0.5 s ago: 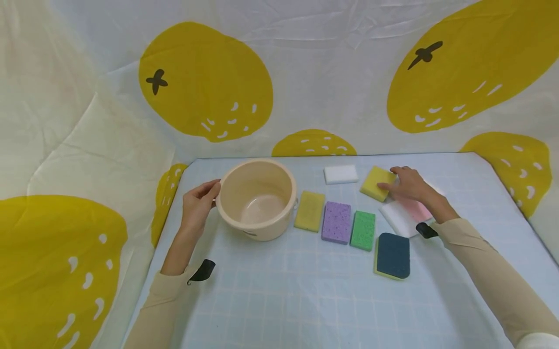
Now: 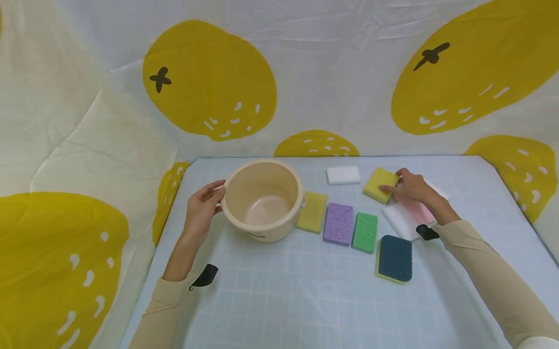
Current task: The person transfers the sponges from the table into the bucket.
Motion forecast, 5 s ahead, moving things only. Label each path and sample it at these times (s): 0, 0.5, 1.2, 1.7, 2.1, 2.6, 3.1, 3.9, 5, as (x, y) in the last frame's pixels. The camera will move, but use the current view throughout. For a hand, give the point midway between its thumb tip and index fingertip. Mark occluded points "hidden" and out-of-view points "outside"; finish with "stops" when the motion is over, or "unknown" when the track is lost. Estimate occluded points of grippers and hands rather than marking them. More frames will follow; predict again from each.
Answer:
bright yellow sponge: (381, 185) (378, 183) (372, 173) (365, 164) (349, 160) (328, 155) (298, 157) (265, 182) (258, 209)
right hand: (392, 183) (390, 173) (387, 162) (378, 153) (362, 148) (339, 142) (306, 144) (269, 167) (256, 198)

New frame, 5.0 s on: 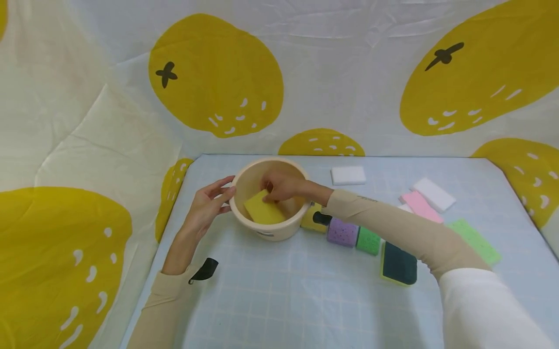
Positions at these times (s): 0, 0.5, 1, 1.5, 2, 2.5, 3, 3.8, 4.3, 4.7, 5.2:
right hand: (261, 197) (266, 204) (269, 204) (261, 195) (265, 185) (275, 175) (293, 163) (322, 169) (324, 184) (327, 193) (328, 202)

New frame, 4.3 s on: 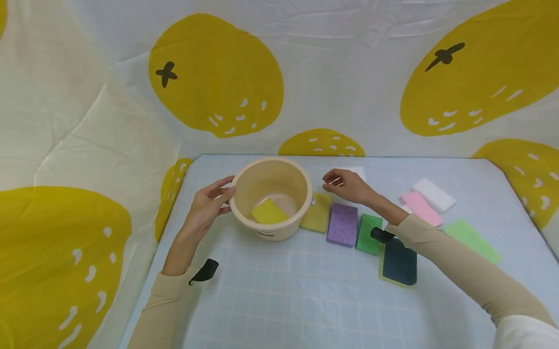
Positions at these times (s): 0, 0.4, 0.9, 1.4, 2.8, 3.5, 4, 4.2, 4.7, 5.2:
pale yellow rectangular sponge: (317, 212) (317, 212) (317, 212) (316, 213) (338, 200) (337, 189) (324, 180) (315, 178) (292, 177) (283, 180)
right hand: (324, 184) (327, 193) (328, 202) (326, 201) (349, 184) (350, 169) (336, 159) (327, 157) (303, 157) (290, 160)

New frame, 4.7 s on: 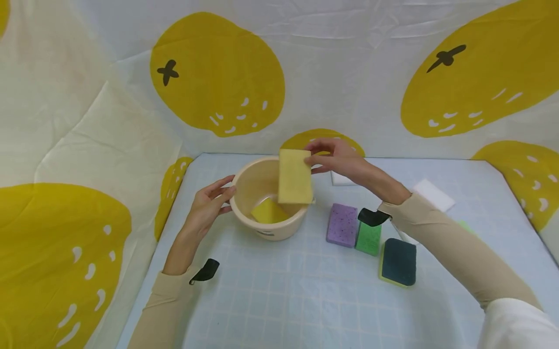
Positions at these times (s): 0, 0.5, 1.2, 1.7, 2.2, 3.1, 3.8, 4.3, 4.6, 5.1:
pale yellow rectangular sponge: (295, 176) (284, 179) (269, 196) (267, 203) (266, 206) stops
right hand: (304, 157) (291, 159) (271, 175) (265, 185) (263, 192) (265, 191) (271, 183) (283, 177) (296, 171) (324, 171)

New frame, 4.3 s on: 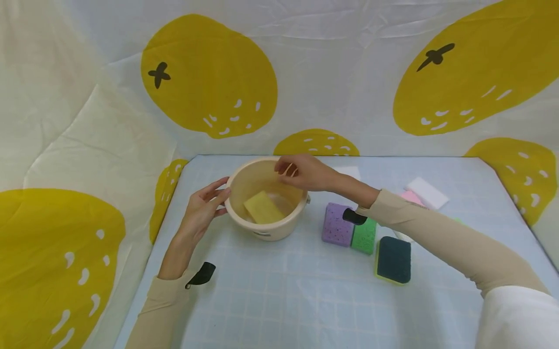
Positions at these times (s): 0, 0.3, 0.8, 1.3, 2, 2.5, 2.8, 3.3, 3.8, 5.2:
purple sponge: (338, 224) (338, 224) (338, 224) (338, 224) (338, 224) (338, 224) (339, 225) (338, 223) (338, 221) (321, 191)
right hand: (276, 177) (288, 171) (317, 171) (337, 184) (348, 206) (347, 216) (348, 216) (344, 212) (346, 208) (337, 174)

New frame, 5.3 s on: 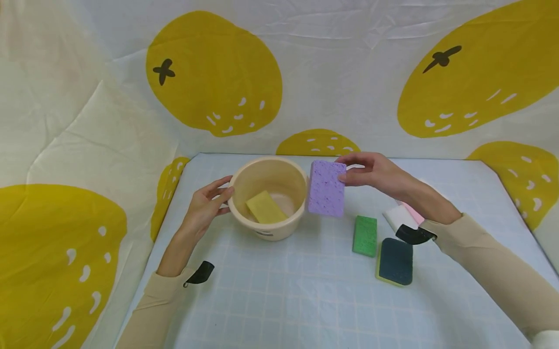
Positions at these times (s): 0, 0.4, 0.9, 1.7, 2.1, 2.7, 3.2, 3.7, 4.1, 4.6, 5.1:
purple sponge: (327, 189) (311, 180) (292, 176) (281, 184) (282, 188) (283, 190) (281, 196) (281, 197) (284, 194) stops
right hand: (338, 171) (322, 162) (301, 159) (283, 167) (278, 174) (276, 174) (272, 180) (273, 176) (275, 175) (285, 164) (305, 156)

